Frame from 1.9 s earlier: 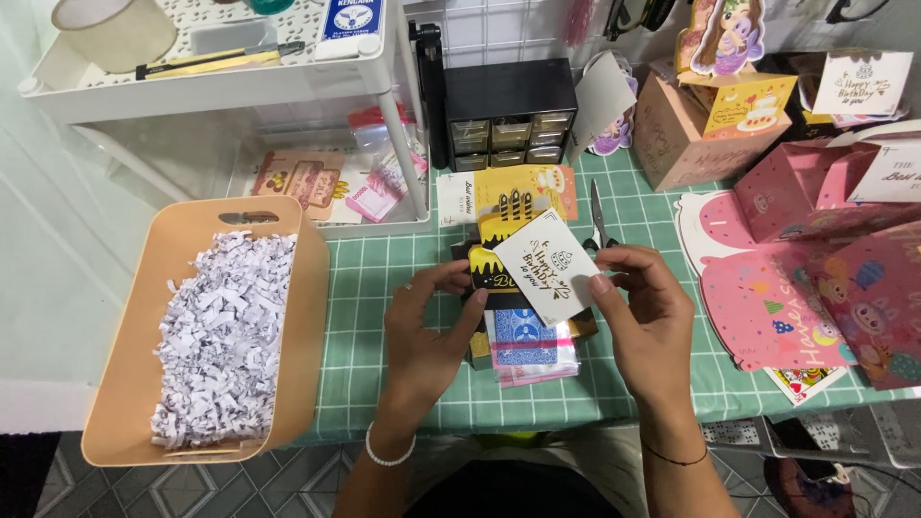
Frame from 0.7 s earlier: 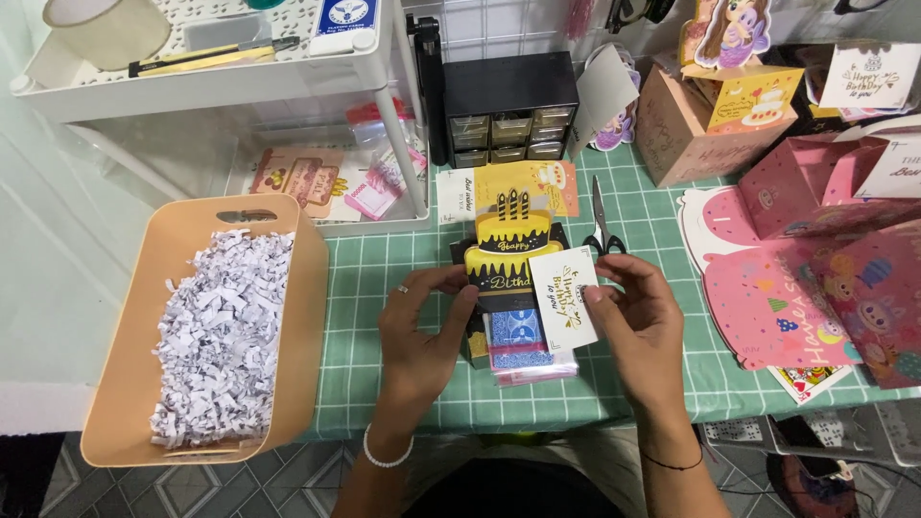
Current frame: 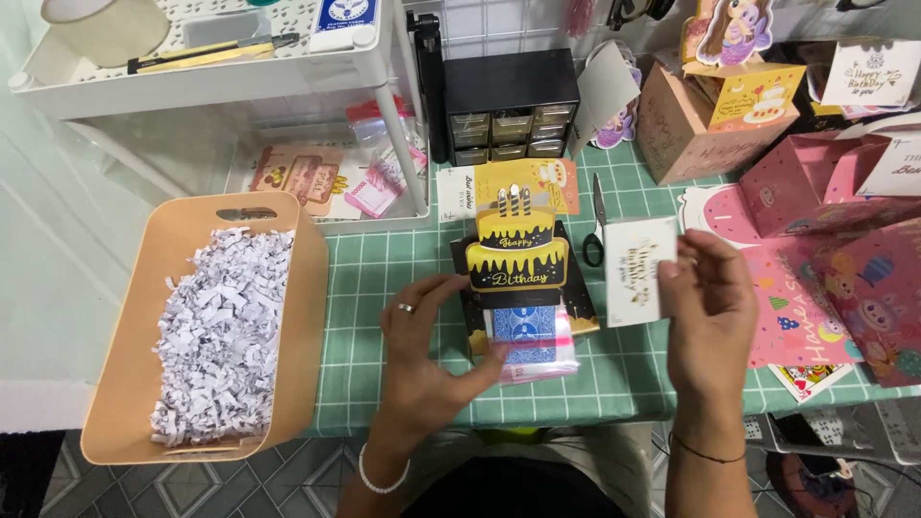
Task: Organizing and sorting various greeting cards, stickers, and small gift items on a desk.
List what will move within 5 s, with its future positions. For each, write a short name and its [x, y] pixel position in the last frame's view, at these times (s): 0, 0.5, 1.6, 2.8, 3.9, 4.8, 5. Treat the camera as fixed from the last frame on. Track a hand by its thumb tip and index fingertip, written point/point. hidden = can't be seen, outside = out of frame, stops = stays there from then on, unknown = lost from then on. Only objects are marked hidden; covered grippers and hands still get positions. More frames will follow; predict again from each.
white Happy Birthday card: [640, 272] [644, 276] [629, 259] [598, 154] [511, 209] [519, 218] [519, 218]
left hand: [503, 354]/[460, 282] [515, 383]/[492, 354] [515, 345]/[500, 301] [507, 329]/[490, 258] [515, 362]/[468, 256] [492, 380]/[434, 265] [443, 325]/[443, 281]
right hand: [666, 267]/[689, 239] [673, 268]/[690, 243] [659, 249]/[661, 221] [612, 133]/[600, 118] [512, 188]/[488, 173] [652, 222]/[637, 207] [612, 339]/[602, 285]

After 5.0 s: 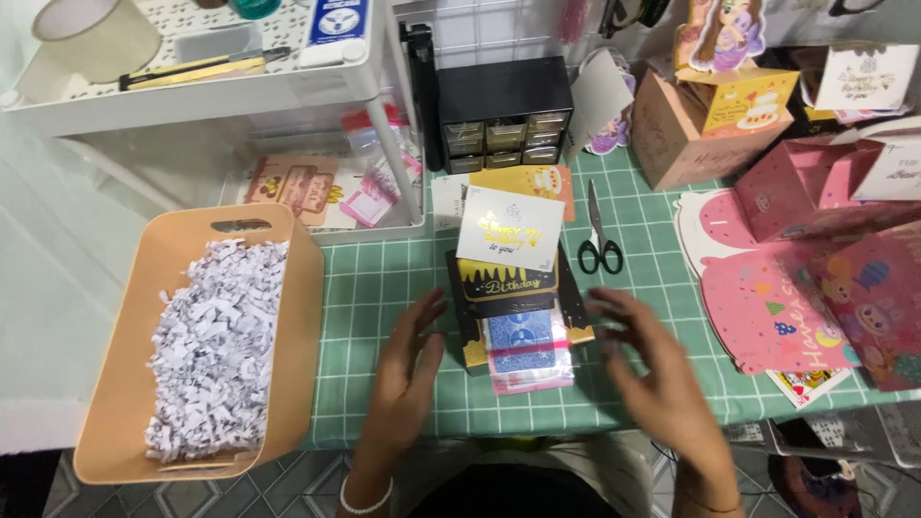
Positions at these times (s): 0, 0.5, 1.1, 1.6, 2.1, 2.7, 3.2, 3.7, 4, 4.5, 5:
white Happy Birthday card: [509, 229] [509, 229] [683, 157] [785, 128] [797, 126] [790, 129] stops
black and gold birthday cake gift box: [515, 299] [527, 296] [672, 247] [749, 215] [735, 204] [727, 213] stops
white Best Wishes card: [599, 98] [599, 98] [599, 98] [599, 98] [599, 98] [599, 98] [599, 98] [594, 90] [599, 92] [540, 114] [499, 98]
left hand: [438, 336]/[437, 290] [472, 355]/[461, 296] [613, 293]/[602, 234] [681, 241]/[672, 196] [670, 209]/[671, 177] [584, 237]/[593, 219] [536, 235]/[542, 232] [537, 234]/[543, 233] [533, 230]/[539, 228] [478, 200]/[462, 183] [486, 202]/[479, 183]
right hand: [609, 346]/[598, 292] [584, 353]/[596, 289] [742, 316]/[753, 239] [799, 284]/[830, 219] [768, 284]/[827, 217] [838, 301]/[869, 280] [574, 169]/[619, 129] [591, 133]/[595, 124] [607, 139]/[608, 124] [543, 137]/[586, 130] [504, 149]/[510, 120]

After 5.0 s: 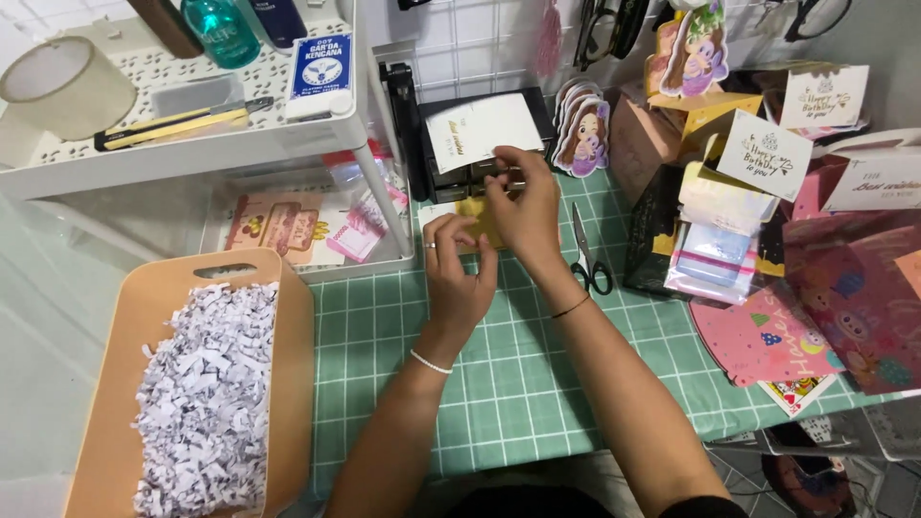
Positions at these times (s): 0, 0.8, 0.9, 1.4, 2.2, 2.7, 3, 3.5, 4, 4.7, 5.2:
stack of cartoon stickers with purple mermaid girl: [583, 135] [582, 129] [582, 130] [578, 122] [575, 111] [574, 110] [582, 111] [599, 132] [487, 237] [490, 255] [500, 254]
left hand: [479, 237]/[472, 219] [510, 254]/[514, 244] [511, 255]/[515, 246] [513, 256]/[515, 249] [517, 261]/[520, 254] [515, 263]/[520, 256] [517, 263]/[523, 257] [512, 261]/[509, 230] [523, 277]/[466, 205] [472, 248]/[498, 243] [464, 251]/[480, 251]
right hand: [492, 181]/[497, 153] [556, 157]/[596, 136] [551, 160]/[596, 136] [558, 137]/[592, 112] [557, 142]/[587, 105] [554, 140]/[588, 103] [572, 140]/[594, 108] [577, 170]/[613, 120] [499, 262]/[487, 219] [489, 331]/[487, 206] [494, 316]/[501, 199]

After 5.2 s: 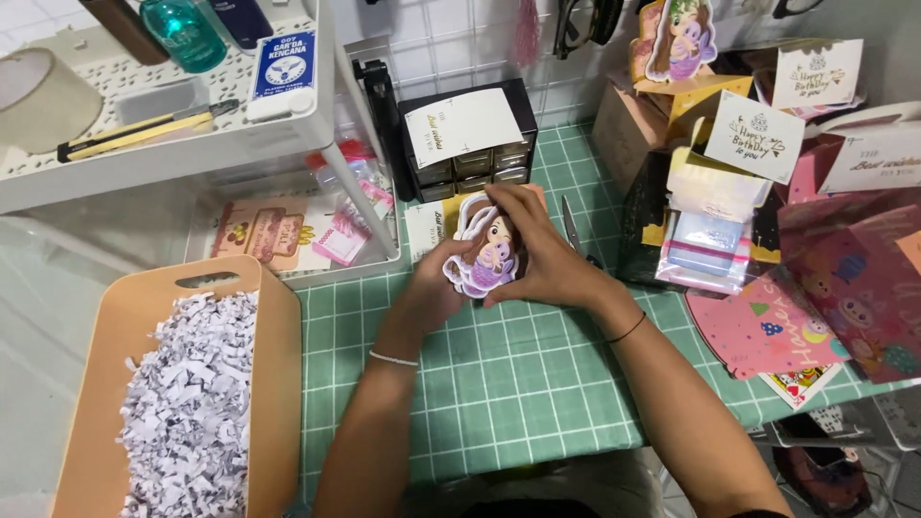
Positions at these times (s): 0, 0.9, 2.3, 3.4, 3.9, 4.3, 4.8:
stack of cartoon stickers with purple mermaid girl: [488, 249] [486, 217] [489, 208] [485, 216] [521, 200] [492, 212] [488, 227]
left hand: [452, 248]/[469, 247] [442, 227]/[452, 226] [455, 224]/[451, 207] [469, 226]/[468, 216] [437, 227]/[448, 229] [463, 225]/[464, 240] [490, 231]/[490, 238]
right hand: [481, 313]/[484, 191] [495, 226]/[506, 206] [514, 203]/[523, 192] [494, 213]/[503, 202] [528, 190]/[537, 182] [512, 204]/[517, 189] [488, 235]/[492, 200]

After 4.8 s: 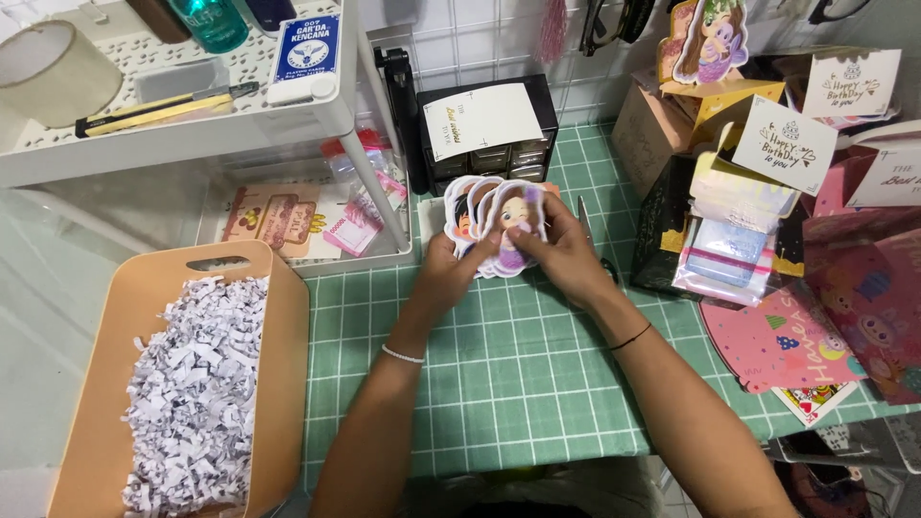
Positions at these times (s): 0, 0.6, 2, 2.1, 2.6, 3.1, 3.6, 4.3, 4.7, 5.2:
stack of cartoon stickers with purple mermaid girl: [504, 226] [502, 217] [520, 214] [509, 219] [481, 265] [476, 282] [462, 252] [495, 262] [571, 232] [586, 164]
cartoon boy sticker: [458, 213] [439, 205] [471, 298] stops
left hand: [506, 230]/[506, 238] [477, 213]/[486, 228] [465, 227]/[460, 203] [486, 233]/[460, 190] [499, 259]/[470, 283] [499, 243]/[468, 282] [478, 231]/[477, 244] [510, 254]/[513, 231] [472, 231]/[453, 196] [500, 269]/[496, 250]
right hand: [503, 234]/[510, 199] [502, 215]/[514, 206] [517, 219]/[521, 200] [508, 226]/[510, 200] [468, 344]/[476, 206] [476, 344]/[473, 214] [467, 316]/[481, 208] [522, 289]/[518, 283] [587, 258]/[597, 252] [598, 182]/[610, 181]

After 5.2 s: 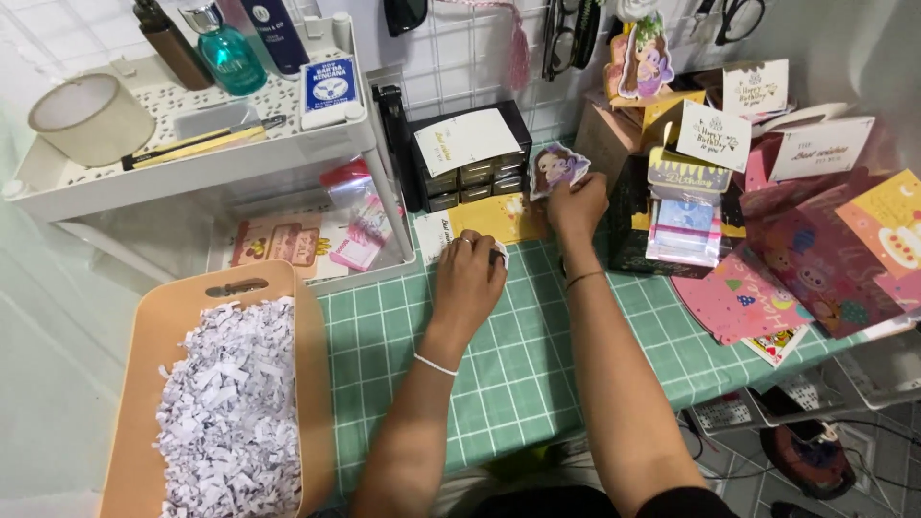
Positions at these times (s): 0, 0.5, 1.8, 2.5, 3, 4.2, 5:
cartoon boy sticker: [498, 259] [498, 259] [494, 245] [502, 242] [537, 221] [560, 187] [589, 163]
left hand: [499, 264]/[494, 248] [500, 268]/[498, 251] [491, 272]/[458, 253] [490, 267]/[463, 239] [512, 242]/[502, 235] [509, 238]/[503, 223] [532, 222]/[522, 208]
right hand: [571, 186]/[581, 183] [567, 181]/[589, 172] [537, 229]/[525, 215] [515, 280]/[509, 252] [518, 264]/[522, 241] [540, 242]/[539, 223] [736, 219]/[739, 216]

